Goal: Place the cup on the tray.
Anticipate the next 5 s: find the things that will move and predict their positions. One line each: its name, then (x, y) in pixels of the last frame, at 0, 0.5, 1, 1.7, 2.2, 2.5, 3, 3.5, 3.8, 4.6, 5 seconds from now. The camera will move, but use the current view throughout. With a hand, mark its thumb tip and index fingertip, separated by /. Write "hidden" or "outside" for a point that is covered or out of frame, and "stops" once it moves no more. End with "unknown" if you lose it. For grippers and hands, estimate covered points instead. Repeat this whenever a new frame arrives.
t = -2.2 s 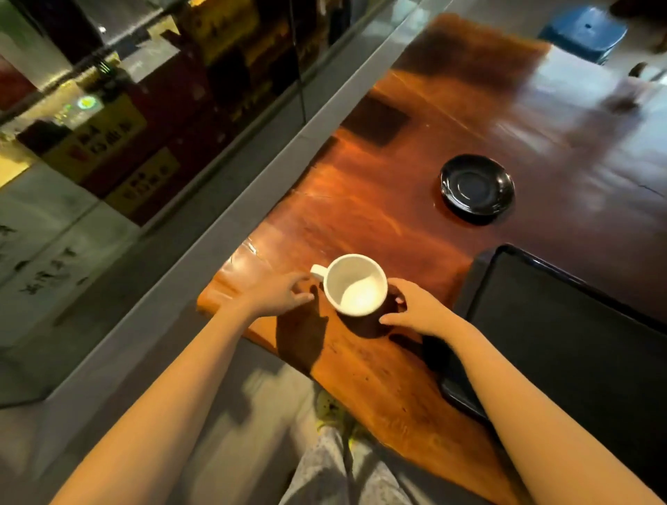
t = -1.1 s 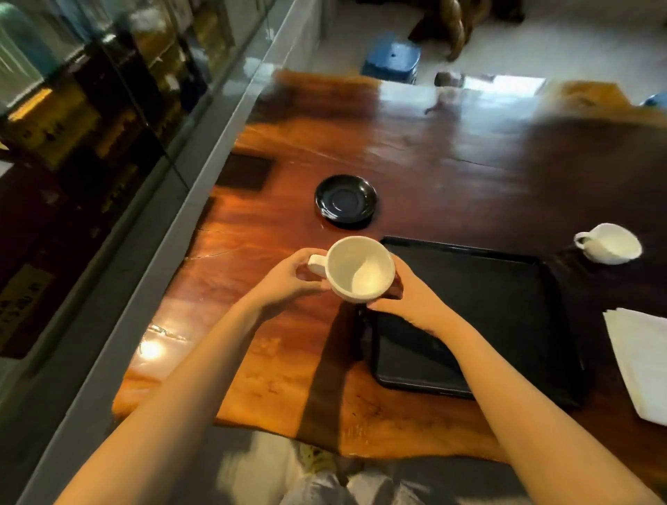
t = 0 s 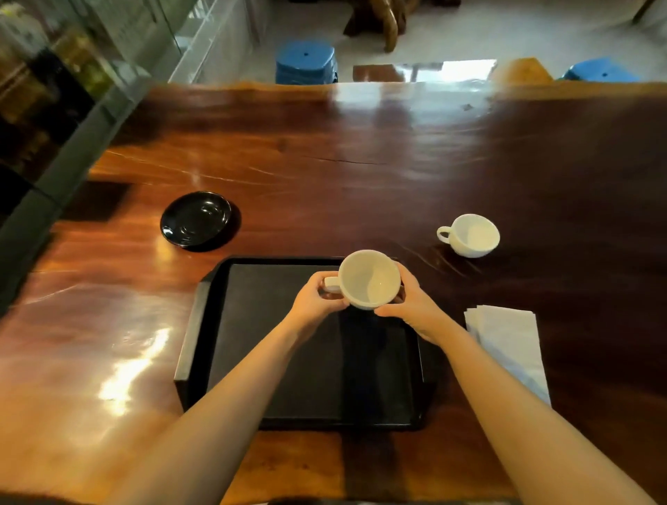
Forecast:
small white cup: (473, 235) (473, 235) (473, 235) (473, 235) (473, 235) (473, 235) (462, 234) (465, 228) (480, 196) (374, 120) (224, 203)
left hand: (349, 304)/(342, 277) (360, 304)/(347, 284) (347, 314)/(338, 289) (390, 212)/(385, 207) (452, 226)/(441, 221) (446, 241)/(436, 239) (442, 238)/(445, 229) (446, 236)/(448, 224) (456, 212)/(462, 199) (366, 154)/(360, 124) (215, 245)/(217, 214)
right hand: (372, 315)/(381, 264) (379, 314)/(388, 268) (387, 310)/(397, 278) (505, 266)/(505, 253) (552, 265)/(544, 254) (527, 266)/(517, 252) (479, 255)/(463, 229) (477, 247)/(468, 217) (488, 220)/(483, 184) (391, 160)/(378, 93) (241, 236)/(229, 179)

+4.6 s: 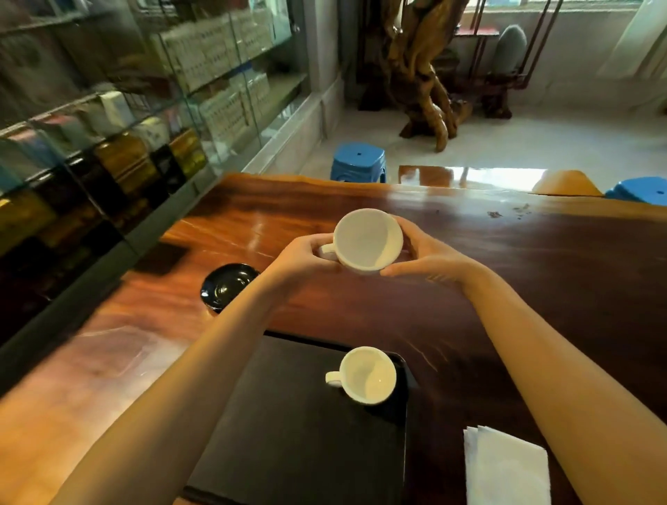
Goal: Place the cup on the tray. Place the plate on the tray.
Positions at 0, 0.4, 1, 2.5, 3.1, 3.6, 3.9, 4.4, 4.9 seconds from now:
small white cup: (368, 241) (241, 287) (248, 346) (268, 358) stops
black saucer: (227, 285) (227, 285) (227, 285) (227, 285) (227, 285) (227, 285) (229, 285) (231, 287) (242, 265)
left hand: (356, 268)/(356, 242) (226, 321)/(235, 295) (227, 372)/(240, 351) (212, 340)/(225, 320) (192, 278)/(202, 269) (196, 272)/(204, 267) (203, 283)/(207, 280) (203, 290)/(212, 282) (211, 269)/(225, 255)
right hand: (378, 275)/(376, 219) (247, 317)/(251, 268) (250, 371)/(252, 329) (290, 345)/(296, 329) (253, 278)/(264, 271) (249, 269)/(260, 263) (255, 282)/(263, 276) (260, 288)/(262, 282) (276, 272)/(277, 264)

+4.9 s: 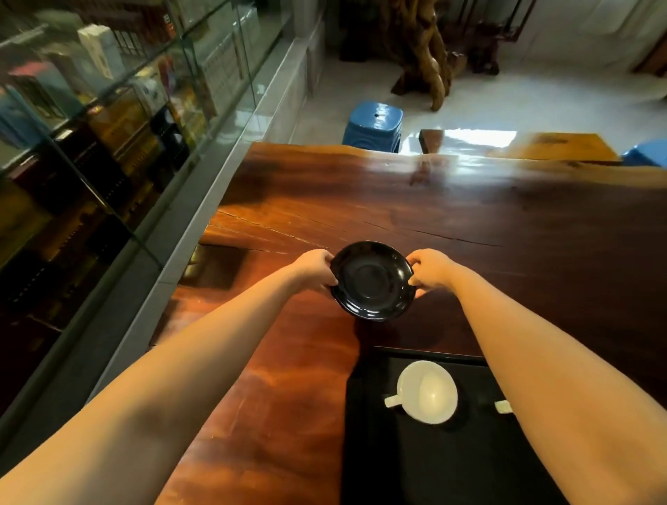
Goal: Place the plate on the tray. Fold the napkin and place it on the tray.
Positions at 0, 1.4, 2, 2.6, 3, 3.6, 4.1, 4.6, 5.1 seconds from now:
black saucer: (372, 280) outside outside outside stops
left hand: (335, 288)/(338, 266) outside/(519, 492) outside/(499, 467) (662, 481)/(655, 464) outside/(651, 467) outside/(655, 459) outside/(637, 442) (653, 465)/(632, 442) outside
right hand: (412, 285)/(401, 272) outside outside/(597, 477) outside outside outside outside outside outside

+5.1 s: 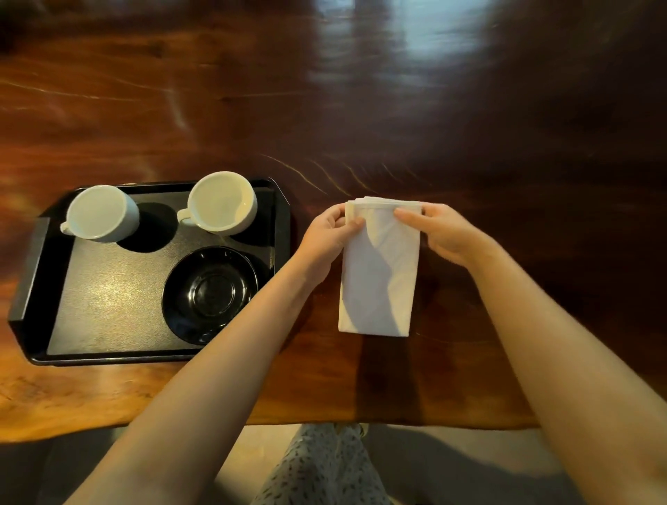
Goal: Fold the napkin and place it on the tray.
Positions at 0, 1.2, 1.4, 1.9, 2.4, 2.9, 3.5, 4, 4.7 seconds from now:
white cloth napkin: (378, 267) (375, 270) (374, 270) (377, 272) (377, 272) (379, 274) (379, 275) (377, 273) (378, 250)
left hand: (368, 216)/(365, 208) (354, 323)/(369, 301) (353, 322)/(370, 300) (371, 334)/(374, 306) (377, 334)/(380, 309) (375, 335)/(380, 314) (376, 337)/(382, 311) (379, 334)/(379, 311) (372, 282)/(371, 267)
right hand: (393, 211)/(388, 210) (391, 282)/(377, 263) (367, 271)/(353, 243) (424, 285)/(424, 280) (410, 300)/(415, 302) (414, 282)/(420, 263) (363, 288)/(341, 262) (395, 331)/(379, 290) (401, 267)/(398, 257)

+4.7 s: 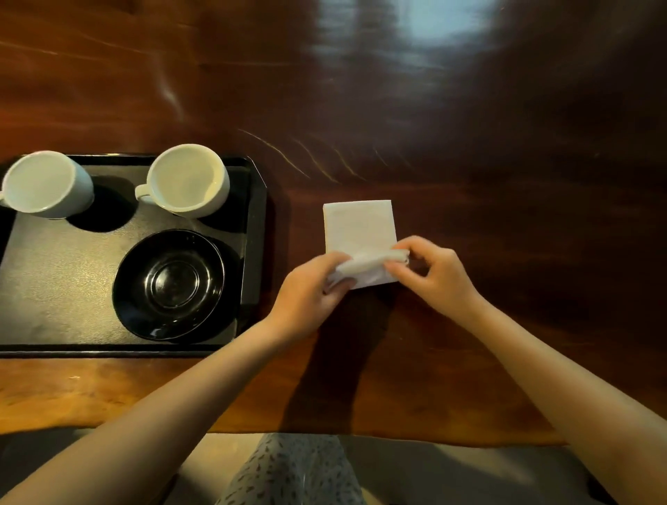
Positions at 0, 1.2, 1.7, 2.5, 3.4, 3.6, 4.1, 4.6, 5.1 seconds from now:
white cloth napkin: (362, 243) (358, 220) (362, 224) (366, 228) (366, 216) (364, 201) (372, 191) (135, 154) outside
left hand: (354, 278)/(354, 262) (341, 187)/(328, 186) (356, 211)/(352, 179) (365, 222)/(351, 185) (342, 229)/(362, 210) (349, 189)/(351, 183) (337, 153)/(332, 171) (66, 94)/(104, 128) outside
right hand: (387, 263)/(384, 252) (357, 203)/(361, 175) (355, 224)/(359, 177) (375, 258)/(375, 211) (386, 227)/(382, 212) (389, 184)/(385, 191) (411, 155)/(403, 181) (204, 87)/(219, 134) (23, 224)/(40, 245)

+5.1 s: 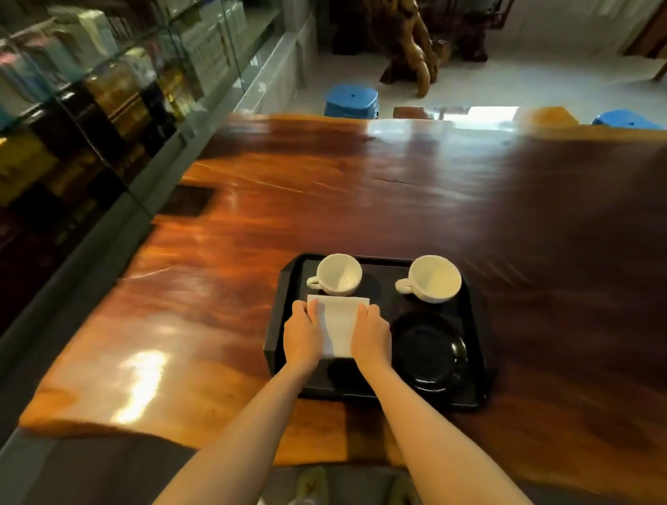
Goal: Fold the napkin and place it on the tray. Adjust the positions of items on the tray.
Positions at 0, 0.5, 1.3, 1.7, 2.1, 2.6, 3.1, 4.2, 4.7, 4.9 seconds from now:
large white cup: (434, 279) (434, 279) (434, 279) (434, 279) (434, 279) (426, 280) (409, 278) stops
black saucer: (427, 353) (427, 353) (427, 353) (420, 351) (415, 345) (419, 338) (419, 338) (419, 338) (411, 341) (406, 342)
white cloth napkin: (338, 326) (331, 341) stops
left hand: (314, 298)/(314, 316) (311, 321)/(308, 334) (324, 347)/(315, 320) (392, 365)/(386, 352) (386, 360)/(371, 337) (389, 309)/(390, 288) (375, 299)/(368, 278) (314, 293)/(296, 273) (342, 373)/(308, 332) (339, 372)/(309, 333)
right hand: (367, 302)/(361, 315) (358, 334)/(361, 328) (349, 345)/(366, 320) (451, 365)/(464, 347) (450, 355)/(461, 336) (423, 301)/(445, 274) (402, 300)/(433, 276) (341, 303)/(363, 279) (399, 382)/(444, 340) (391, 381)/(440, 343)

